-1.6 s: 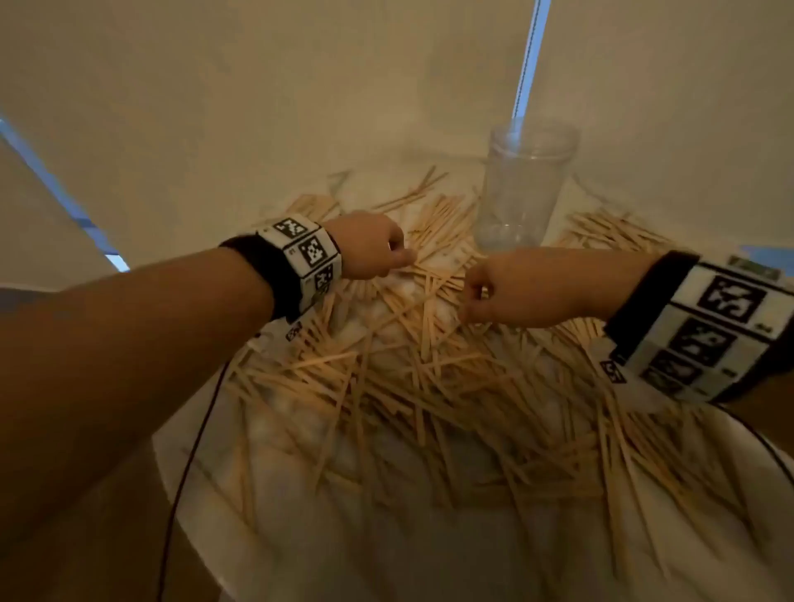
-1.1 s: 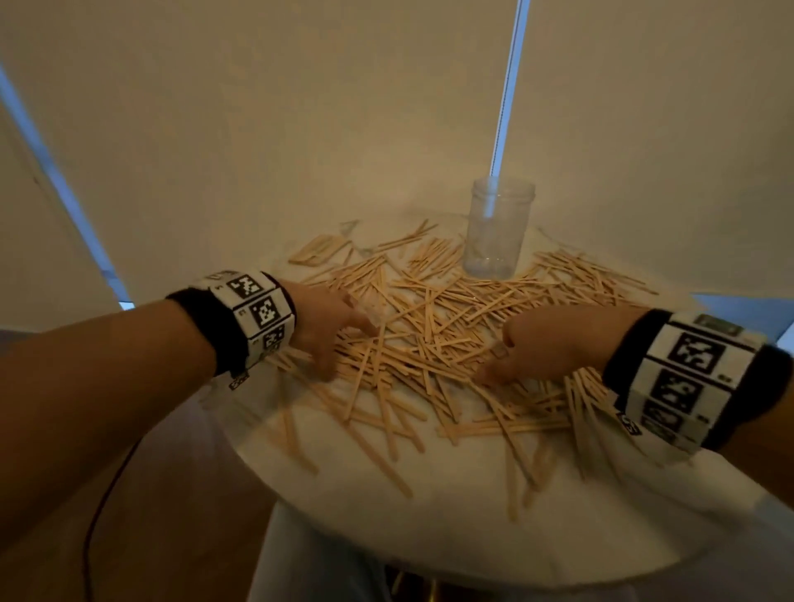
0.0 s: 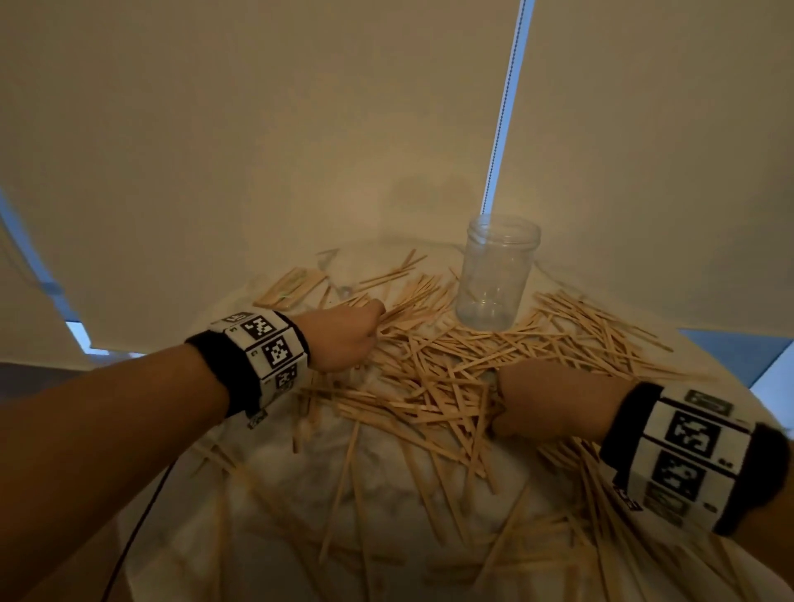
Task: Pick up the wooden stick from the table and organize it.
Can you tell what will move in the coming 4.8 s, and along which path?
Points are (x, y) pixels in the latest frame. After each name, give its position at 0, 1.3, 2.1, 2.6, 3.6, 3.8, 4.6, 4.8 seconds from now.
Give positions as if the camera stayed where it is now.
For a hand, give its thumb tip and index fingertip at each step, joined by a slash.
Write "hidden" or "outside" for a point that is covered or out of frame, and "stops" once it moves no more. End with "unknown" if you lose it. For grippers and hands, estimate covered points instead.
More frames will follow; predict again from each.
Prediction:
bundle of wooden sticks: (391, 317) (434, 285) (424, 290) (422, 300) (408, 278) (378, 263) (410, 260) (423, 257)
left hand: (377, 332)/(370, 333) (442, 247)/(415, 296) (393, 254)/(390, 286) (465, 264)/(451, 306) (432, 269)/(431, 276) (385, 221)/(395, 241) (420, 234)/(442, 264) (443, 247)/(454, 264)
right hand: (484, 425)/(504, 422) (481, 314)/(479, 325) (450, 301)/(449, 334) (434, 319)/(435, 339) (412, 307)/(433, 292) (394, 341)/(428, 303) (411, 301)/(417, 273) (423, 287)/(431, 278)

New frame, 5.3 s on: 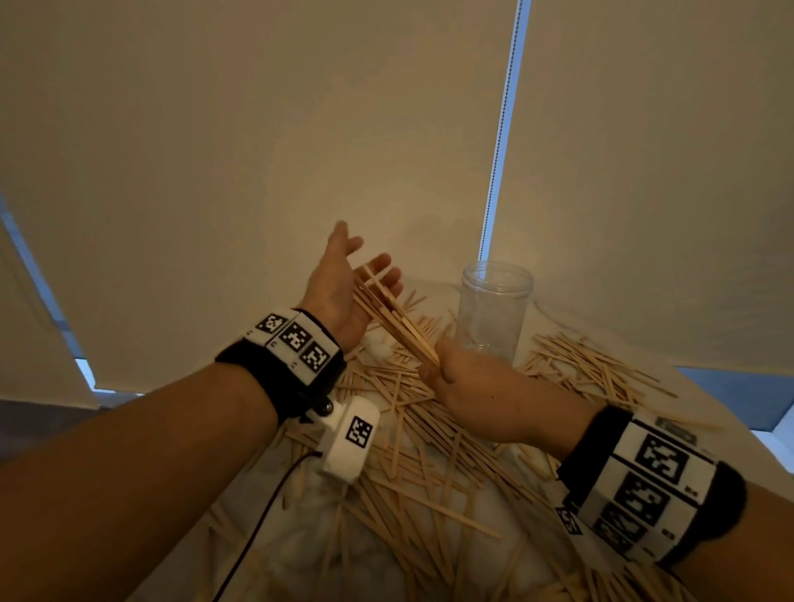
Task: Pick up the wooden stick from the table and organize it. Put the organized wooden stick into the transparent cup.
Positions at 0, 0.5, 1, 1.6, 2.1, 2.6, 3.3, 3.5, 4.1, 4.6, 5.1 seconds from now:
bundle of wooden sticks: (407, 328) (428, 340) (434, 324) (446, 341) (460, 318) (521, 260) (488, 331) stops
left hand: (351, 229)/(373, 248) (418, 266)/(436, 310) (416, 289)/(394, 310) (450, 301)/(442, 338) (460, 289)/(467, 313) (511, 319)/(440, 260) (506, 324)/(472, 286) (491, 335)/(450, 302) outside/(234, 538) (388, 511)/(383, 494) outside
right hand: (416, 363)/(429, 375) (413, 363)/(427, 368) (451, 340)/(465, 322) (452, 354)/(470, 350) (476, 274)/(493, 311) (536, 226)/(566, 239) (478, 254)/(493, 269) (485, 249)/(496, 268) (579, 459)/(668, 502) (531, 502)/(607, 526) (511, 491)/(572, 511)

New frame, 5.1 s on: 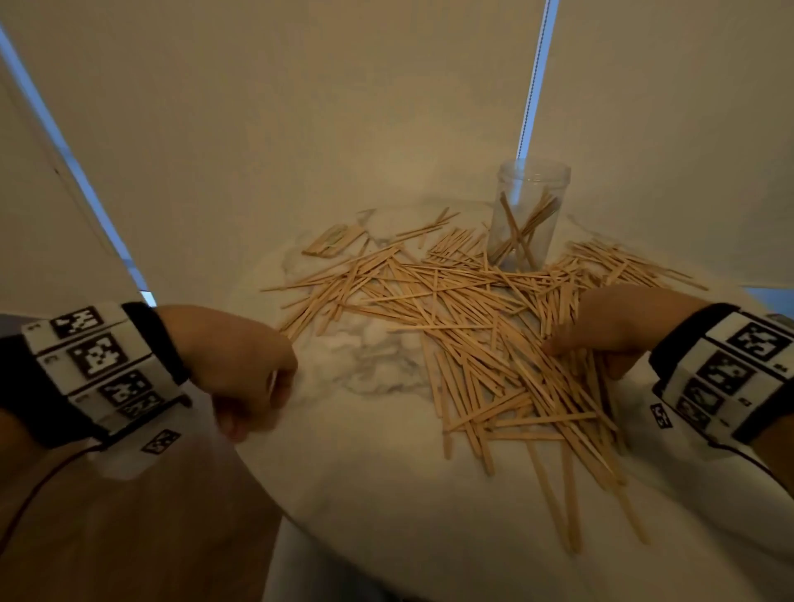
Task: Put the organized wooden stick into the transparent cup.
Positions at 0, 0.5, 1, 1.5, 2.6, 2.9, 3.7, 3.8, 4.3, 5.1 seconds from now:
bundle of wooden sticks: hidden hidden hidden (495, 288) (445, 189) (490, 182) (518, 169) (519, 165) (506, 160) (475, 155)
left hand: (266, 413)/(271, 410) (498, 323)/(430, 331) (434, 318)/(427, 332) (452, 247)/(447, 272) (454, 170)/(466, 186) (505, 162)/(519, 190) (548, 163)/(526, 196) (547, 164)/(520, 198) (533, 148)/(504, 187) (502, 127)/(519, 157)
right hand: (540, 345)/(594, 357) (514, 338)/(558, 351) (551, 335)/(568, 343) (534, 297)/(556, 305) (488, 232)/(489, 229) (508, 185)/(507, 183) (538, 124)/(534, 94) (540, 118)/(534, 102) (538, 140)/(517, 122) (501, 152)/(497, 148)

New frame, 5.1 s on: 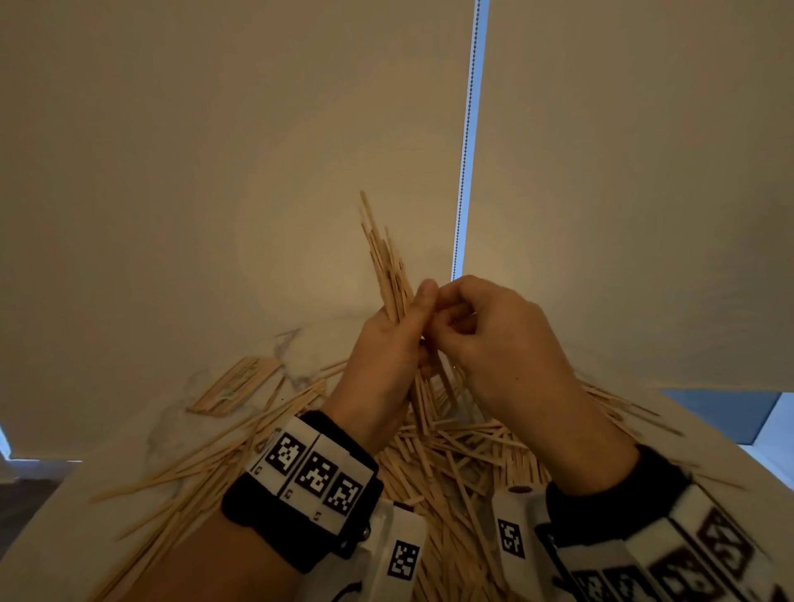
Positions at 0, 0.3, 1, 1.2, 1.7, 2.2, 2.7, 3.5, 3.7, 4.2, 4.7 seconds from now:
bundle of wooden sticks: (399, 310) (341, 309) (389, 313) (412, 313) (488, 353) (470, 362) (407, 322) (404, 301) (417, 326) (420, 356) (437, 340)
left hand: (430, 281)/(456, 310) (338, 265)/(354, 289) (378, 263)/(418, 307) (424, 285)/(451, 310) (532, 367)/(493, 397) (505, 369)/(487, 358) (446, 277)/(440, 285) (400, 247)/(406, 265) (301, 206)/(332, 231) (406, 258)/(443, 320) (431, 302)/(435, 337)
right hand: (431, 312)/(427, 307) (395, 418)/(401, 409) (429, 317)/(434, 315) (427, 323)/(424, 329) (533, 223)/(533, 204) (459, 284)/(449, 325) (475, 255)/(453, 273) (411, 343)/(442, 375) (440, 358)/(468, 381) (427, 365)/(434, 366) (448, 349)/(461, 327)

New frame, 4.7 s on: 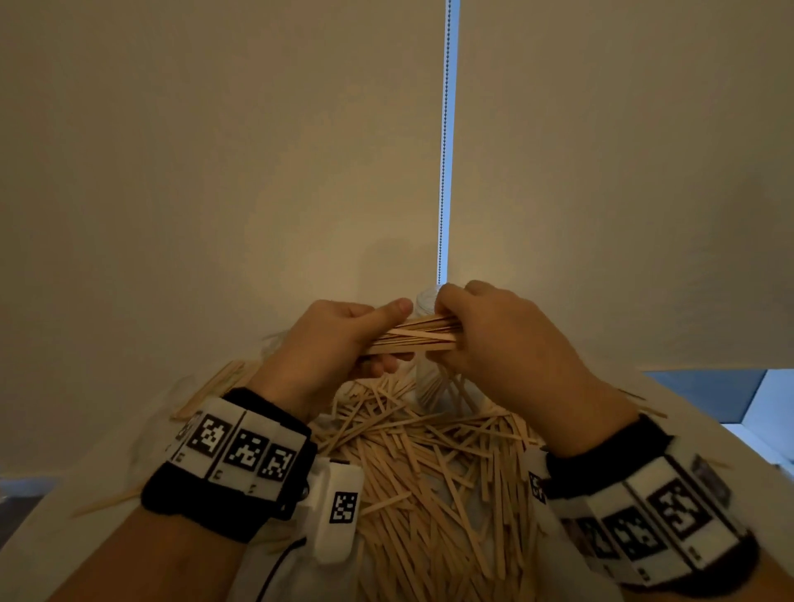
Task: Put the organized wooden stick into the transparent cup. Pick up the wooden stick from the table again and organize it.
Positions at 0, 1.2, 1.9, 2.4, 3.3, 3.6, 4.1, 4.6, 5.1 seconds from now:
bundle of wooden sticks: (417, 335) (490, 284) (447, 345) (446, 355) stops
bundle of wooden sticks: hidden hidden hidden hidden hidden hidden outside outside (474, 521)
left hand: (408, 296)/(415, 332) (459, 335)/(402, 296) (470, 349)/(426, 295) (450, 391)/(406, 363) outside outside outside outside (343, 552)/(343, 582)
right hand: (428, 343)/(440, 320) (516, 232)/(538, 269) (444, 283)/(455, 286) (447, 303)/(473, 312) outside outside outside outside (472, 534)/(486, 536)

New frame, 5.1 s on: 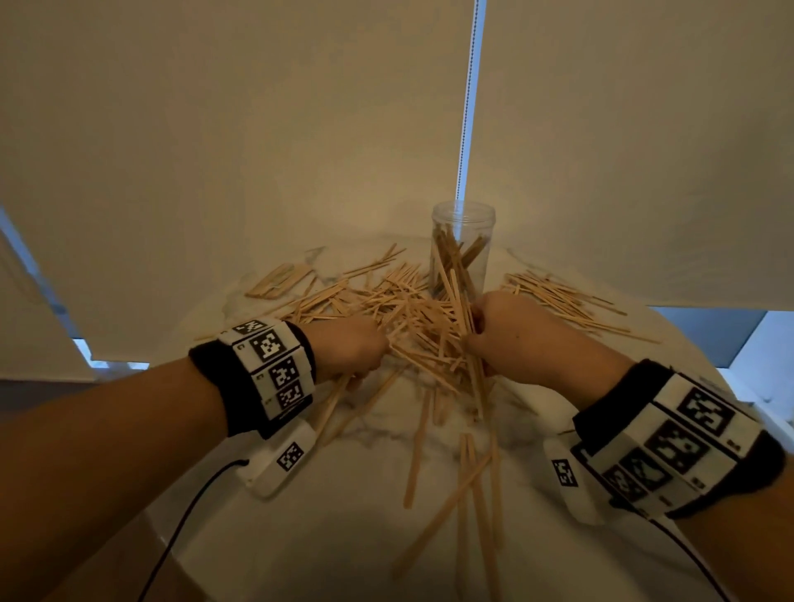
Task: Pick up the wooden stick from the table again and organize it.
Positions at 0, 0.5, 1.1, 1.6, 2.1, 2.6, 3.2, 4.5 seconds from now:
bundle of wooden sticks: (462, 333) (402, 291) (371, 250) (355, 225) (403, 220) (384, 201) (459, 221) (416, 210)
left hand: (377, 352)/(378, 364) (398, 277)/(419, 296) (374, 216)/(384, 231) (347, 189)/(357, 196) (412, 191)/(424, 212) (385, 178)/(398, 196) (468, 200)/(462, 248) (370, 131)/(385, 156)
right hand: (459, 335)/(468, 341) (411, 307)/(407, 305) (381, 251)/(404, 237) (407, 273)/(414, 281) (410, 216)/(415, 234) (407, 262)/(411, 260) (467, 156)/(453, 189) (428, 228)/(436, 247)

